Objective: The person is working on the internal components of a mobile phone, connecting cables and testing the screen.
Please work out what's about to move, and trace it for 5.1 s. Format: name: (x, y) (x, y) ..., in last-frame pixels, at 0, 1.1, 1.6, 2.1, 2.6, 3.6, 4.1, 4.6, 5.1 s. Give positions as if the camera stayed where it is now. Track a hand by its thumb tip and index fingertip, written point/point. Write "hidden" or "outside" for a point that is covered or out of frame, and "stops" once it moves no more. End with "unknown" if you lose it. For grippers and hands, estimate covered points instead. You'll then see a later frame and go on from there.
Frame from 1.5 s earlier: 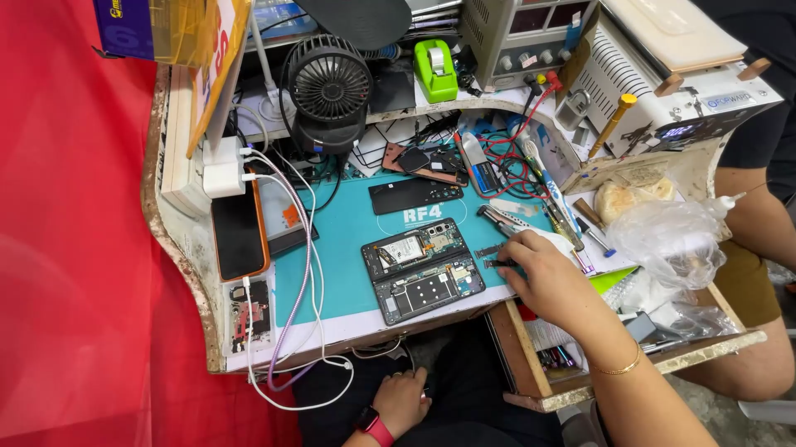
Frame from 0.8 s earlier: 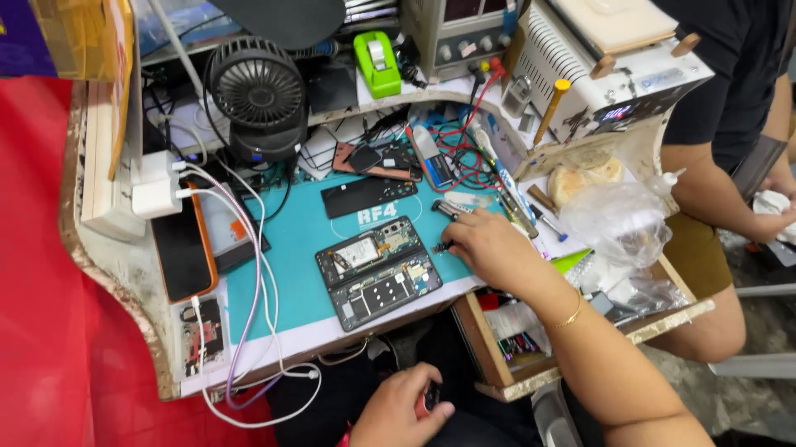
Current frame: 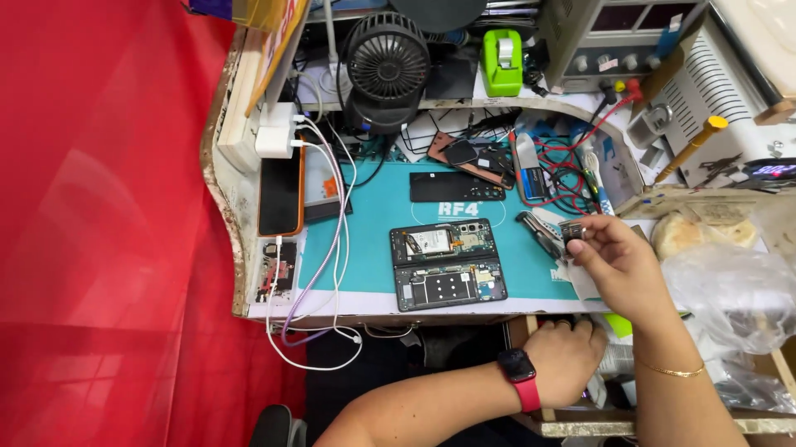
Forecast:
black flex cable with gold connectors: (572, 233) (472, 255) (468, 245) (470, 270) (481, 282) (484, 275) (494, 259) (471, 272) (492, 260)
black flex cable with gold connectors: (568, 236) (463, 255) (460, 237) (460, 273) (472, 284) (469, 277) hidden hidden hidden
left hand: (582, 363)/(594, 338) (456, 273)/(456, 248) (461, 250)/(466, 252) (426, 238)/(482, 261) (441, 237)/(492, 274) (443, 240)/(489, 274) (409, 248)/(425, 260) (462, 282)/(443, 273) (433, 284)/(439, 283)
right hand: (573, 245)/(576, 225) (474, 265)/(479, 249) (461, 277)/(469, 247) (503, 244)/(496, 229) (488, 262)/(481, 236) (493, 260)/(488, 243) (499, 248)/(503, 243) (477, 266)/(478, 247) (500, 248)/(495, 244)

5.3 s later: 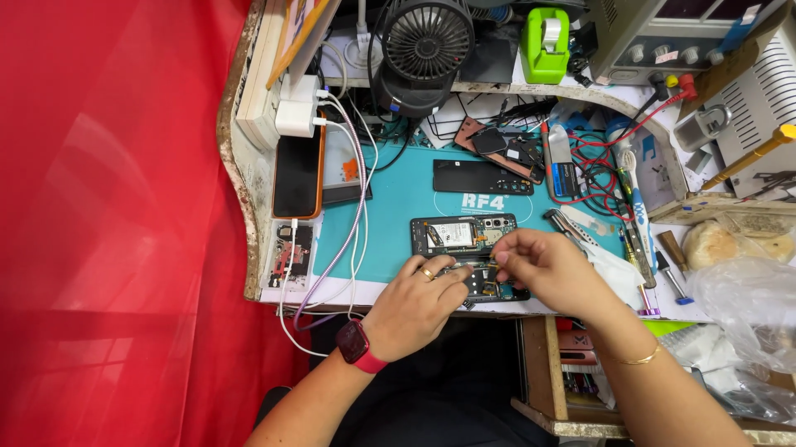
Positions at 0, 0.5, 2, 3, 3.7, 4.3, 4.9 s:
black flex cable with gold connectors: (494, 266) hidden (474, 258) hidden hidden hidden (474, 258)
left hand: (455, 294)/(458, 297) (450, 297)/(454, 297) (411, 260)/(412, 274) (446, 273)/(459, 266) (467, 256)/(458, 248) (460, 252)/(452, 240) (442, 256)/(450, 257)
right hand: (501, 259)/(492, 259) (478, 265)/(476, 265) (497, 283)/(486, 288) (503, 272)/(503, 274) (483, 251)/(476, 247) (485, 262)/(475, 256) (481, 253)/(477, 235)

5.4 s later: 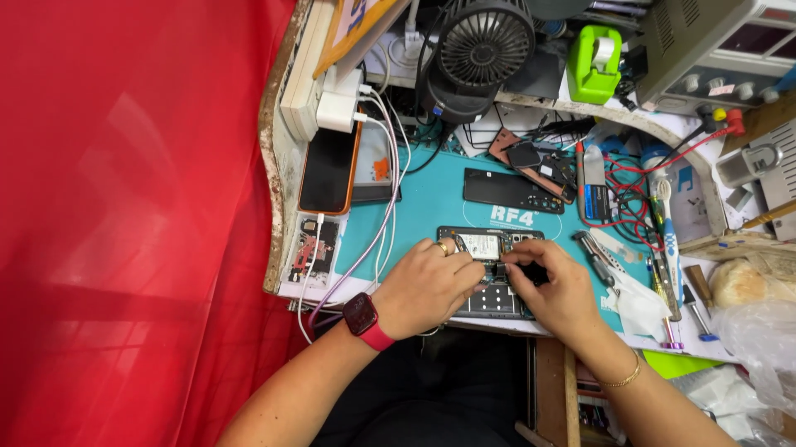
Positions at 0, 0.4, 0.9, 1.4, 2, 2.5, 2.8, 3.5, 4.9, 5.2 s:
left hand: (477, 281)/(473, 277) (468, 280)/(486, 275) (476, 280)/(490, 269) (479, 281)/(492, 268) (474, 276)/(480, 268) (412, 244)/(418, 208) (455, 290)/(476, 274) (461, 284)/(491, 263) (475, 288)/(493, 266) (424, 248)/(424, 230)
right hand: (505, 266)/(510, 251) (506, 263)/(511, 250) (521, 261)/(517, 252) (543, 284)/(531, 294) (534, 288)/(522, 293) (530, 291)/(519, 295) (531, 289)/(521, 295) (541, 284)/(531, 295) (530, 287)/(522, 287) (548, 277)/(536, 279)

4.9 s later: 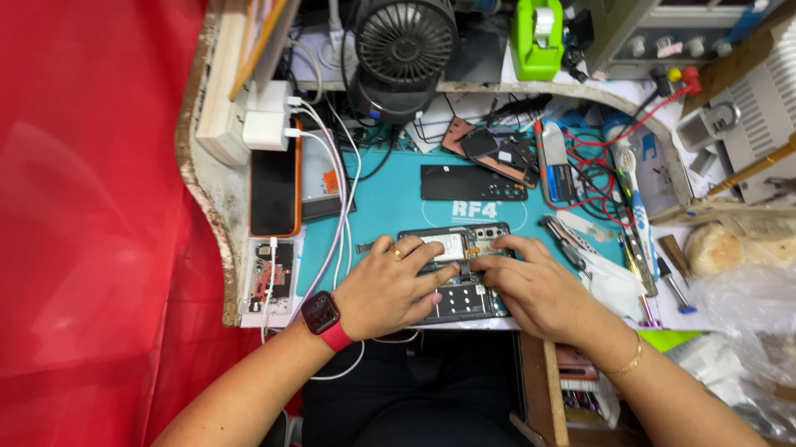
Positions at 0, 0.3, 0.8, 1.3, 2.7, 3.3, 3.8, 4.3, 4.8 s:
black flex cable with gold connectors: (364, 247) (380, 244) (384, 247) (453, 283) (470, 274) hidden hidden (443, 280) (439, 281)
left hand: (439, 295)/(457, 269) (384, 259)/(382, 240) (381, 252)/(376, 255) (457, 289)/(451, 251) (422, 274)/(437, 261) (414, 312)/(436, 297) stops
right hand: (495, 287)/(488, 286) (514, 273)/(502, 276) (508, 274)/(506, 273) (465, 287)/(453, 283) (487, 268)/(478, 264) (452, 277)/(455, 280) (450, 276)/(451, 270) (473, 297)/(458, 305) (475, 296)/(459, 305)

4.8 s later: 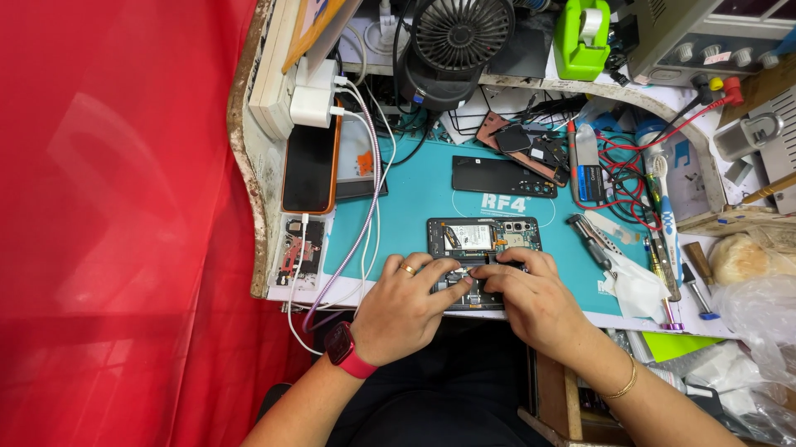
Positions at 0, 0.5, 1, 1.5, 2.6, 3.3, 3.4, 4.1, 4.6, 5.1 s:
black flex cable with gold connectors: (473, 266) (470, 266) (468, 268) (471, 267) (469, 267) (474, 267) (473, 268) (507, 262) (499, 261) (503, 269)
left hand: (440, 296)/(469, 286) (438, 296)/(467, 282) (437, 292)/(461, 278) (436, 291)/(462, 280) (435, 290)/(461, 278) (437, 293)/(469, 282) (435, 293)/(468, 281) (458, 266)/(466, 269) (440, 258)/(453, 246) (424, 274)/(446, 256)
right hand: (503, 285)/(487, 292) (499, 280)/(481, 286) (503, 283)/(486, 291) (505, 284)/(488, 294) (501, 282)/(487, 292) (503, 282)/(490, 293) (501, 282)/(490, 292) (497, 281)/(509, 268) (516, 266)/(521, 250) (505, 274)/(517, 262)

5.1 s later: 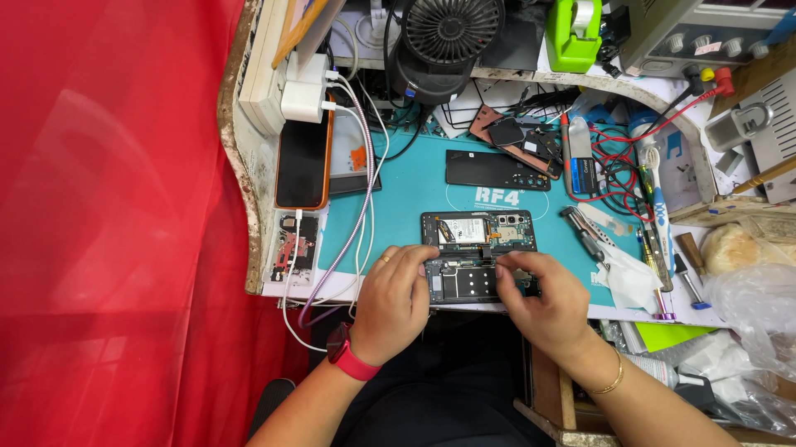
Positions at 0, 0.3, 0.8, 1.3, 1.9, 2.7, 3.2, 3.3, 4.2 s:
black flex cable with gold connectors: (496, 262) (491, 262) (503, 254) (495, 257) (493, 259) (492, 257) (510, 250) (518, 247) hidden
left hand: (418, 267)/(439, 249) (420, 276)/(440, 254) (463, 258)/(461, 242) (463, 257)/(461, 243) (471, 255)/(476, 246) (472, 253)/(481, 230) (469, 258)/(482, 242) (464, 269)/(476, 259) (443, 284)/(468, 263)
right hand: (499, 267)/(510, 255) (490, 271)/(490, 262) (513, 262)/(521, 247) (514, 259)/(526, 233) (517, 263)/(521, 231) (518, 256)/(510, 246) (527, 251)/(527, 246) (538, 242)/(537, 239) (479, 259)/(474, 260)

